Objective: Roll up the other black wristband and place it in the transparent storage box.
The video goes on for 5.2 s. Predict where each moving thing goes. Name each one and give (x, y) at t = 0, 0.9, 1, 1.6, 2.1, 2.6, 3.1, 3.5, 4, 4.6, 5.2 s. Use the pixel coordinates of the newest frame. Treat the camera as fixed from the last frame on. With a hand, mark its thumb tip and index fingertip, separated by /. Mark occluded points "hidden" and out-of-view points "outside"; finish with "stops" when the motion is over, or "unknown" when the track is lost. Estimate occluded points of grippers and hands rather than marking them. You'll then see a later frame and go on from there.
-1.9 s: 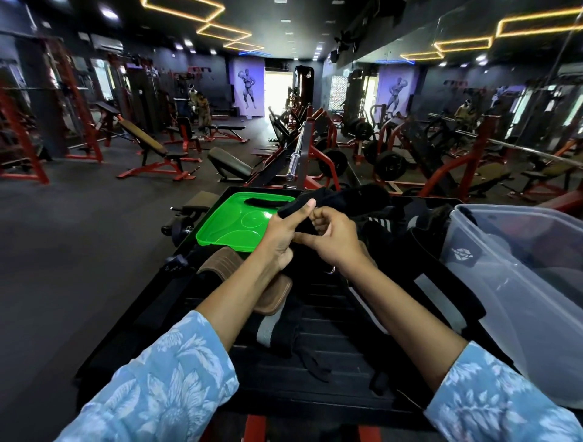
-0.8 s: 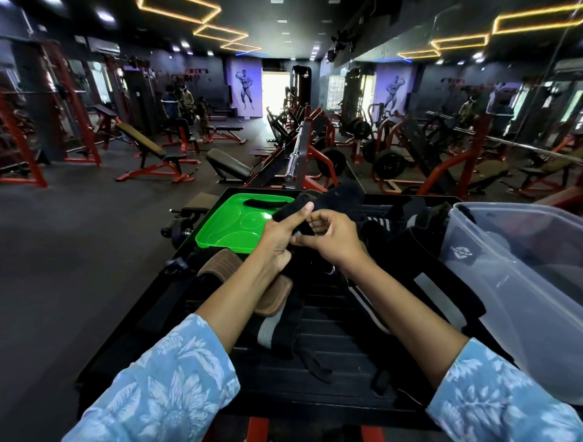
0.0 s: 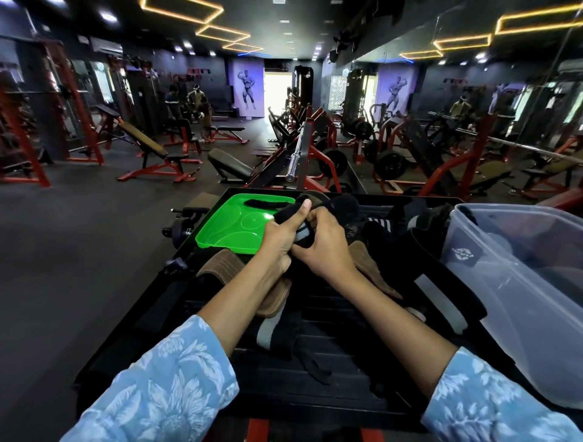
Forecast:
black wristband with grey stripe and white logo: (303, 226) (299, 220) (297, 220) (290, 219) (311, 212) (332, 223) (334, 225) (312, 224) (328, 232) (423, 212) outside
left hand: (311, 205)/(310, 213) (298, 195)/(301, 206) (287, 187)/(296, 205) (274, 184)/(304, 205) (324, 219)/(321, 209) (336, 233)/(342, 223) (340, 232)/(344, 233) (304, 206)/(309, 209) (327, 256)/(327, 240) (437, 237)/(407, 217) (533, 217)/(539, 207)
right hand: (288, 238)/(307, 219) (307, 209)/(308, 210) (299, 214)/(301, 217) (293, 231)/(301, 210) (337, 193)/(328, 203) (360, 193)/(322, 217) (352, 195)/(326, 219) (311, 208)/(317, 217) (341, 207)/(336, 205) (425, 164)/(441, 152) (557, 201)/(567, 175)

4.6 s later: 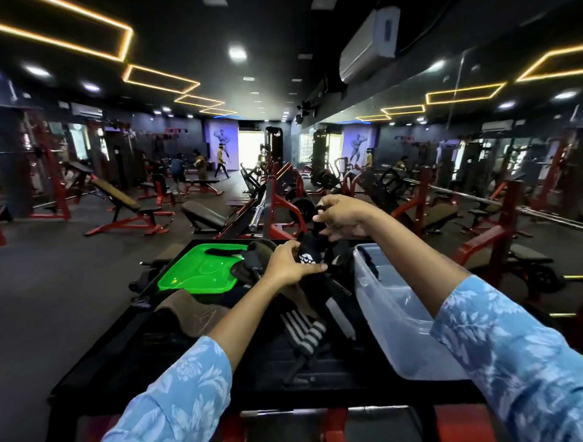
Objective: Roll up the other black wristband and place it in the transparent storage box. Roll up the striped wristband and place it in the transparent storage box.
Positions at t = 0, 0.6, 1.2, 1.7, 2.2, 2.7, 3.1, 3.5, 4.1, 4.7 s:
black wristband with grey stripe and white logo: (310, 250) (406, 258) (390, 279) (393, 278) (392, 271) stops
black and grey striped wristband: (303, 329) (303, 329) (303, 329) (303, 329) (303, 329) (307, 326) (308, 280) (299, 244) (278, 249) (269, 274)
left hand: (328, 266)/(311, 254) (396, 250)/(398, 243) (378, 260)/(361, 249) (373, 255)/(363, 252) (287, 283)/(283, 287) (289, 307)/(282, 313) (293, 313)/(304, 298) (281, 270)/(277, 273) (277, 250)/(269, 252) (269, 231)/(269, 229)
right hand: (313, 219)/(318, 212) (401, 238)/(407, 222) (391, 266)/(394, 246) (381, 248)/(380, 242) (306, 279)/(315, 283) (301, 344)/(313, 322) (306, 270)/(304, 267) (296, 230)/(299, 225) (280, 222)/(277, 222) (269, 245)/(280, 243)

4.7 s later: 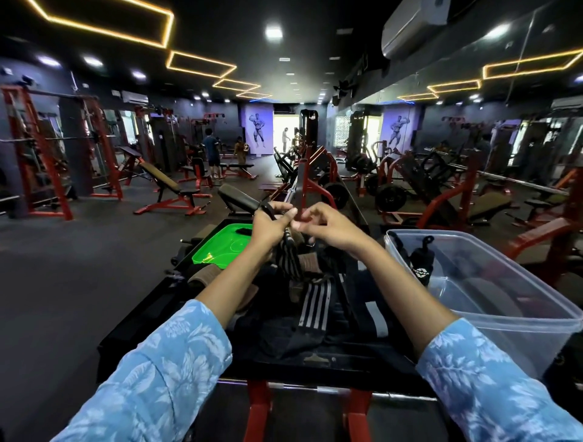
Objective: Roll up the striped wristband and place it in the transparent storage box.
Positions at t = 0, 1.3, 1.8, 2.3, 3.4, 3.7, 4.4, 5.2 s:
black and grey striped wristband: (291, 255) (294, 261) (296, 262) (294, 261) (298, 260) (301, 260) (294, 263) (270, 247)
left hand: (292, 213)/(292, 211) (291, 229)/(296, 236) (294, 234)/(289, 239) (292, 235)/(296, 236) (292, 234)/(293, 238) (290, 232)/(284, 234) (289, 241)/(294, 236) (270, 238)/(271, 240)
right hand: (291, 225)/(302, 225) (302, 234)/(293, 232) (302, 237)/(299, 234) (297, 234)/(297, 234) (299, 237)/(296, 231) (296, 223)/(302, 231) (286, 244)/(282, 238) (284, 244)/(286, 239)

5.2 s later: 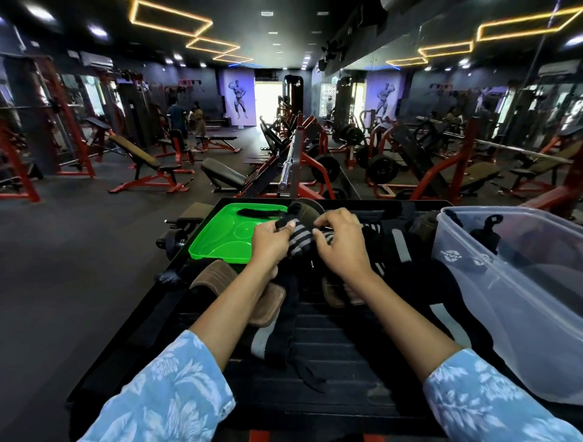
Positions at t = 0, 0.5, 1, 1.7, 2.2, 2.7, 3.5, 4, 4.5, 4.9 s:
black and grey striped wristband: (301, 237) (307, 227) (305, 225) (297, 222) (303, 219) (299, 218) (311, 211) (306, 212) (312, 218) (304, 221)
left hand: (293, 223)/(298, 225) (315, 221)/(317, 233) (310, 228)/(318, 226) (302, 214)/(309, 222) (311, 220)/(318, 219) (305, 218)/(310, 214) (313, 220)/(320, 215) (303, 220)/(305, 215) (329, 224)/(327, 217) (317, 222)/(321, 213)
right hand: (315, 231)/(316, 224) (310, 233)/(313, 226) (308, 239)/(299, 230) (298, 247)/(302, 236) (303, 237)/(297, 227) (301, 237)/(304, 237) (308, 231)/(301, 224) (306, 230)/(304, 226) (304, 227)/(311, 222) (303, 238)/(295, 223)

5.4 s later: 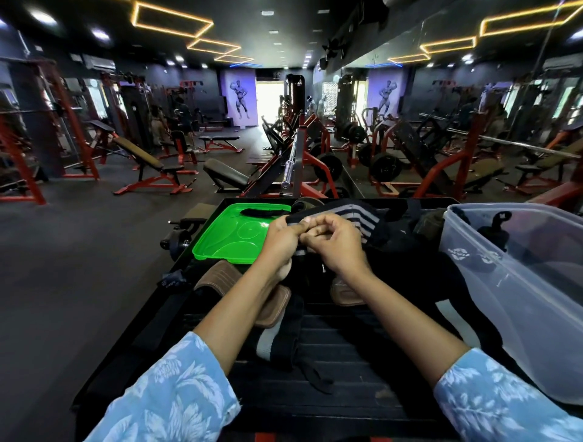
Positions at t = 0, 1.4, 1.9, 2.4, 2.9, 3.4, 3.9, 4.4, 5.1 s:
black and grey striped wristband: (328, 214) (282, 221) (307, 217) (310, 220) (307, 210) (303, 214) (298, 227) (304, 241) (302, 222)
left hand: (310, 220)/(313, 219) (252, 211)/(254, 220) (295, 214)/(296, 218) (321, 219)/(322, 218) (318, 221)/(324, 214) (318, 222)/(325, 220) (307, 227)/(312, 229) (311, 238)/(317, 237) (313, 213)/(318, 219)
right hand: (301, 239)/(303, 228) (323, 253)/(345, 221) (295, 244)/(297, 237) (310, 240)/(310, 231) (304, 238)/(301, 228) (305, 239)/(299, 230) (296, 267)/(294, 202) (293, 268)/(292, 220) (297, 243)/(305, 229)

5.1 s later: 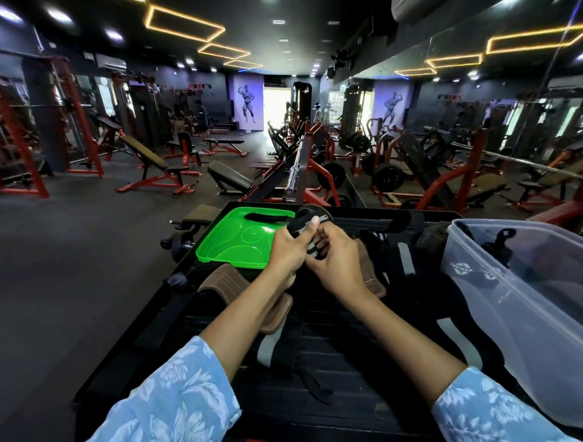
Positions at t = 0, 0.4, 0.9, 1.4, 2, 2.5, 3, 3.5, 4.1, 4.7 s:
black and grey striped wristband: (307, 230) (314, 226) (310, 223) (303, 225) (306, 231) (300, 231) (301, 237) (303, 236) (317, 228) (326, 232)
left hand: (318, 222)/(323, 227) (332, 222)/(330, 225) (324, 231)/(327, 229) (313, 218)/(319, 223) (325, 240)/(326, 234) (307, 219)/(305, 230) (317, 224)/(319, 228) (306, 220)/(313, 222) (309, 208)/(328, 210) (339, 224)/(340, 226)
right hand: (302, 251)/(310, 237) (314, 246)/(318, 234) (306, 251)/(301, 241) (305, 246)/(309, 240) (303, 256)/(300, 240) (292, 256)/(301, 239) (298, 246)/(298, 236) (305, 243)/(304, 233) (309, 235)/(322, 227) (320, 241)/(324, 238)

